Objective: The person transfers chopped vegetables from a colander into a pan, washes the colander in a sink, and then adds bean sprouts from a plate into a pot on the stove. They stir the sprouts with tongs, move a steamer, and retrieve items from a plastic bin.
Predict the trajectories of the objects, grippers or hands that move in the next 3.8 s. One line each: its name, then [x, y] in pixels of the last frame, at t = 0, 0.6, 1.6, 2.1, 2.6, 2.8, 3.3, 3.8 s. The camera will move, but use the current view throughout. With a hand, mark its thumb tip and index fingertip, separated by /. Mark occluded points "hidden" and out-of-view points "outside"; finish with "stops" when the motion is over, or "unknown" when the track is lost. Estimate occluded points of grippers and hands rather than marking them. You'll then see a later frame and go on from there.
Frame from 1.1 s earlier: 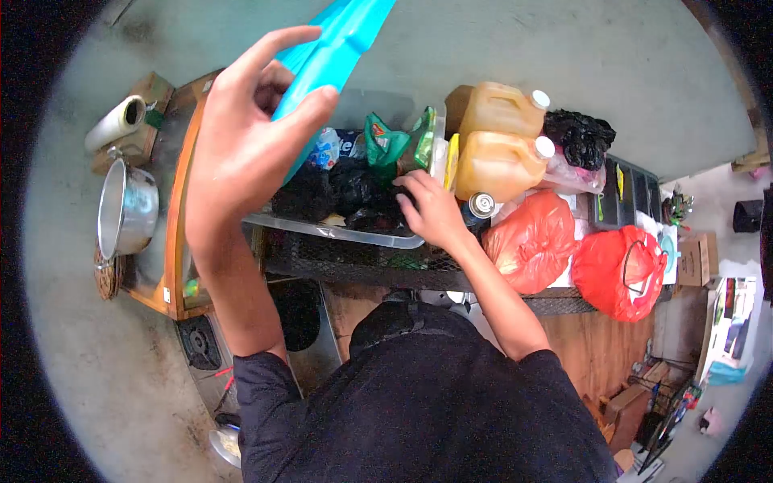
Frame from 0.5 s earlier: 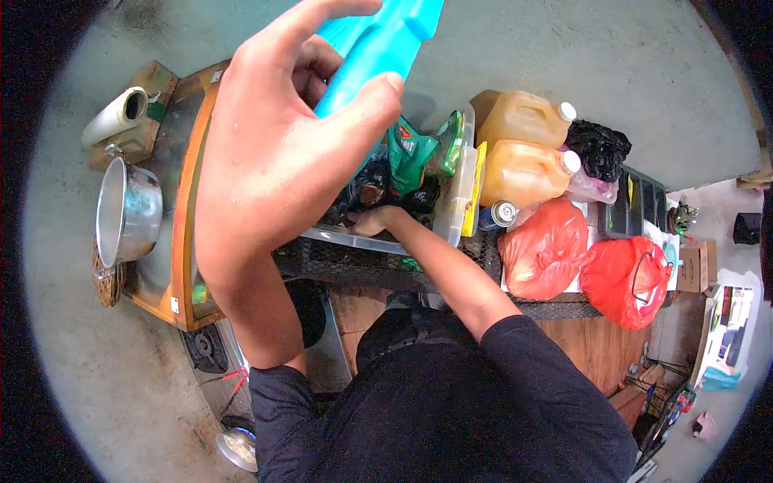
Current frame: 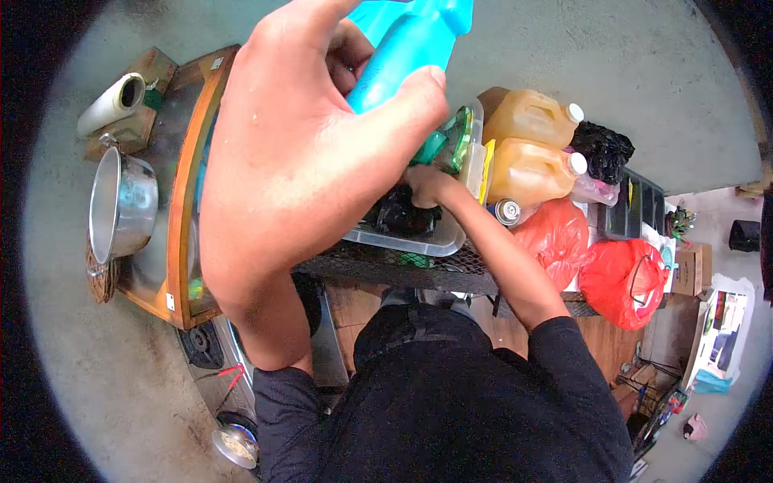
turquoise plastic bin lid: [396, 60] [395, 60] [404, 63] [428, 48] [434, 36] [424, 32] [407, 25] [405, 35]
black plastic bag: [402, 211] [390, 213] [419, 184] [475, 107] [414, 171] [393, 193] stops
left hand: [431, 93]/[396, 13] [420, 94]/[394, 13] [442, 80]/[417, 3] [449, 71]/outside [458, 70]/outside [454, 58]/outside [421, 60]/outside [424, 61]/outside
right hand: [410, 198]/[394, 184] [419, 219]/[404, 206] [438, 237]/[412, 231] [399, 286]/[395, 248] [393, 224]/[398, 202] [384, 225]/[398, 234] [413, 194]/[433, 173] [415, 199]/[421, 192]

